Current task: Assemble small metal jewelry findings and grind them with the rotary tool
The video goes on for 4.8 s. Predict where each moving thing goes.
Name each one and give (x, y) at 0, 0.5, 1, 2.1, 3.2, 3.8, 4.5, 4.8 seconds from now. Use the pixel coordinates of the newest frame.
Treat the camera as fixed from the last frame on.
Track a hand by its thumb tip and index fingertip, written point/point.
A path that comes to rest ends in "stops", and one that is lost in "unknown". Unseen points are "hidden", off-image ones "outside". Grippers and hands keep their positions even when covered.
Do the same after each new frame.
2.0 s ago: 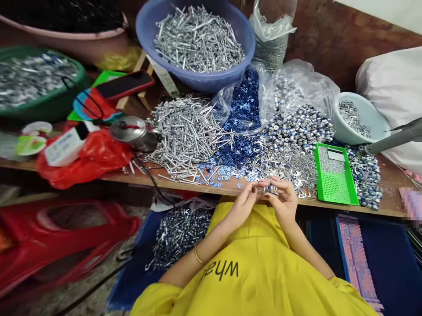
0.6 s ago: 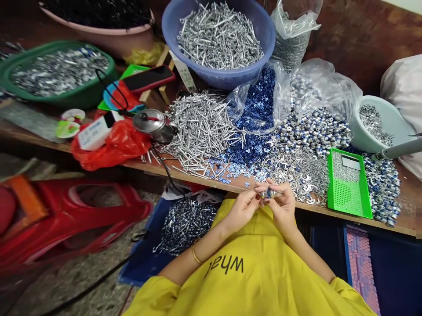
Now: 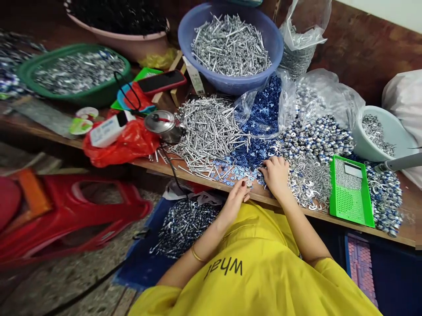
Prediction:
small silver and blue jewelry assembly: (248, 183) (246, 183) (260, 190) (253, 187) (272, 203) (272, 205) (259, 187) (262, 196)
left hand: (246, 182)/(250, 184) (247, 183)/(254, 180) (258, 191)/(264, 185) (252, 182)/(258, 187) (271, 197)/(276, 203) (275, 201)/(277, 208) (260, 187)/(263, 182) (267, 202)/(266, 190)
right hand: (262, 168)/(264, 165) (276, 163)/(276, 162) (266, 192)/(264, 191) (283, 176)/(281, 175) (278, 197)/(277, 197) (298, 187)/(296, 185) (286, 187)/(286, 190) (275, 192)/(279, 202)

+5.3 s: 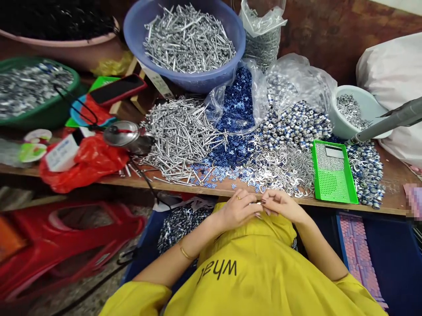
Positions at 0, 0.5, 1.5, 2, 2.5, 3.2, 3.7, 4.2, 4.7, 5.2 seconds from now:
small silver and blue jewelry assembly: (260, 201) (249, 181) (225, 184) (214, 186) (213, 186) (213, 188) (212, 188) (211, 187) (212, 190) (234, 198)
left hand: (258, 213)/(261, 211) (250, 182)/(255, 184) (225, 184)/(233, 186) (213, 183)/(222, 185) (213, 184)/(223, 185) (211, 184)/(216, 183) (210, 185)/(215, 185) (209, 184)/(217, 184) (210, 187)/(221, 188) (231, 199)/(242, 196)
right hand: (264, 197)/(265, 201) (288, 169)/(285, 167) (245, 186)/(244, 173) (246, 174)/(247, 173) (237, 173)/(238, 171) (241, 185)/(242, 184) (235, 186)/(235, 185) (237, 187)/(236, 185) (236, 187)/(235, 184) (239, 205)/(237, 198)

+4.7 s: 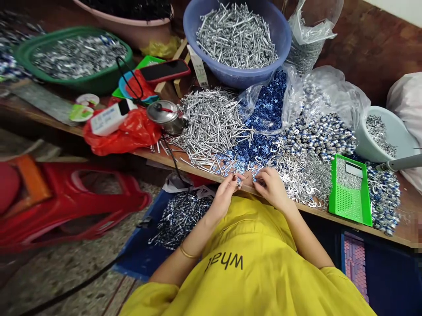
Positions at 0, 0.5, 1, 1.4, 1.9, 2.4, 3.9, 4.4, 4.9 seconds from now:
gray rotary tool: (406, 162) (406, 162) (406, 162) outside outside outside outside (411, 183) (384, 174)
small silver and blue jewelry assembly: (237, 181) (264, 192) (288, 199) (301, 198) (311, 199) (308, 198) (313, 203) (227, 214) hidden
left hand: (237, 177)/(244, 181) (261, 193)/(269, 193) (292, 201)/(296, 198) (304, 196)/(304, 201) (315, 197)/(312, 203) (312, 195)/(310, 202) (318, 203)/(318, 209) (228, 210)/(229, 212) (229, 171)/(227, 169)
right hand: (257, 183)/(257, 181) (269, 201)/(271, 193) (329, 195)/(332, 186) outside (405, 192)/(386, 191) (405, 194)/(387, 193) (411, 245)/(360, 211) unknown

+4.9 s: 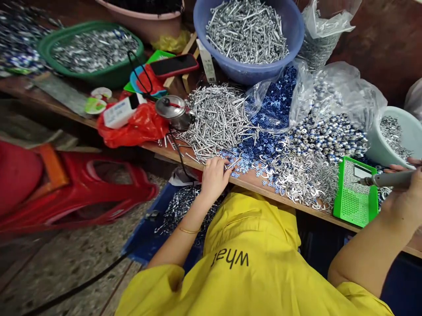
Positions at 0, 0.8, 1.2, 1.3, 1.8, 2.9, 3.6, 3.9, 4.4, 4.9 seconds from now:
gray rotary tool: (397, 179) outside stops
small silver and blue jewelry assembly: hidden (270, 176) (271, 176) (269, 175) (295, 179) (293, 184) (282, 181) (286, 183) (294, 190) (288, 188)
left hand: (232, 168)/(230, 166) (267, 179)/(271, 178) (269, 178)/(272, 177) (268, 176)/(271, 176) (300, 181)/(298, 183) (295, 184)/(295, 187) (283, 182)/(285, 184) (287, 183)/(289, 187) (293, 191)/(292, 196) (291, 189)/(290, 194)
right hand: (420, 169)/outside (308, 178)/(304, 175) (315, 176)/(311, 173) (316, 177)/(312, 175) (309, 181)/(304, 179) (406, 200)/(409, 195) (312, 178)/(311, 181) (322, 181)/(319, 177) (304, 195)/(297, 193) (418, 212)/(411, 200)

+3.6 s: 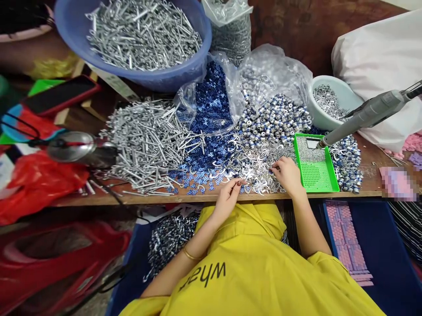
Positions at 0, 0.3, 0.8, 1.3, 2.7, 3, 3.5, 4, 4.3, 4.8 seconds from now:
small silver and blue jewelry assembly: (241, 183) (245, 183) (250, 188) (245, 187) (242, 191) (244, 188) (243, 190) (236, 189) (236, 184) (231, 178)
left hand: (241, 183)/(246, 184) (245, 183)/(249, 185) (250, 190)/(254, 193) (247, 189)/(251, 192) (246, 193)/(245, 198) (248, 191)/(246, 195) (247, 192)/(246, 194) (238, 189)/(240, 191) (237, 185)/(241, 184) (231, 177)/(238, 181)
right hand: (272, 167)/(273, 170) (275, 168)/(272, 165) (257, 190)/(251, 190) (357, 165)/(351, 156) (334, 158)/(331, 148) (336, 155)/(334, 146) (342, 164)/(339, 153) (346, 170)/(344, 162) (264, 147)/(264, 147) (258, 149)/(258, 145)

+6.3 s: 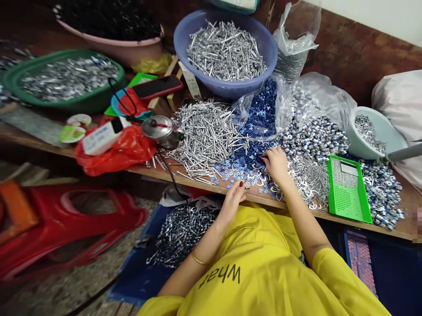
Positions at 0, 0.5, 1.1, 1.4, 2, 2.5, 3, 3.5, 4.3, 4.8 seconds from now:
small silver and blue jewelry assembly: (246, 184) (245, 183) (251, 186) (255, 188) (253, 191) (237, 184) (248, 189) (245, 186) (250, 188) (243, 190)
left hand: (243, 183)/(247, 187) (242, 181)/(250, 181) (248, 185)/(255, 183) (253, 187)/(258, 186) (251, 192)/(256, 190) (237, 181)/(242, 181) (251, 191)/(252, 188) (246, 186)/(250, 185) (248, 184)/(252, 185) (243, 186)/(246, 189)
right hand: (263, 157)/(262, 156) (260, 160)/(261, 159) (261, 189)/(253, 186) (265, 195)/(258, 189) (256, 196)/(255, 197) (254, 166)/(253, 168) (257, 191)/(252, 190) (257, 170)/(257, 171) (259, 187)/(257, 187) (250, 177)/(252, 177)

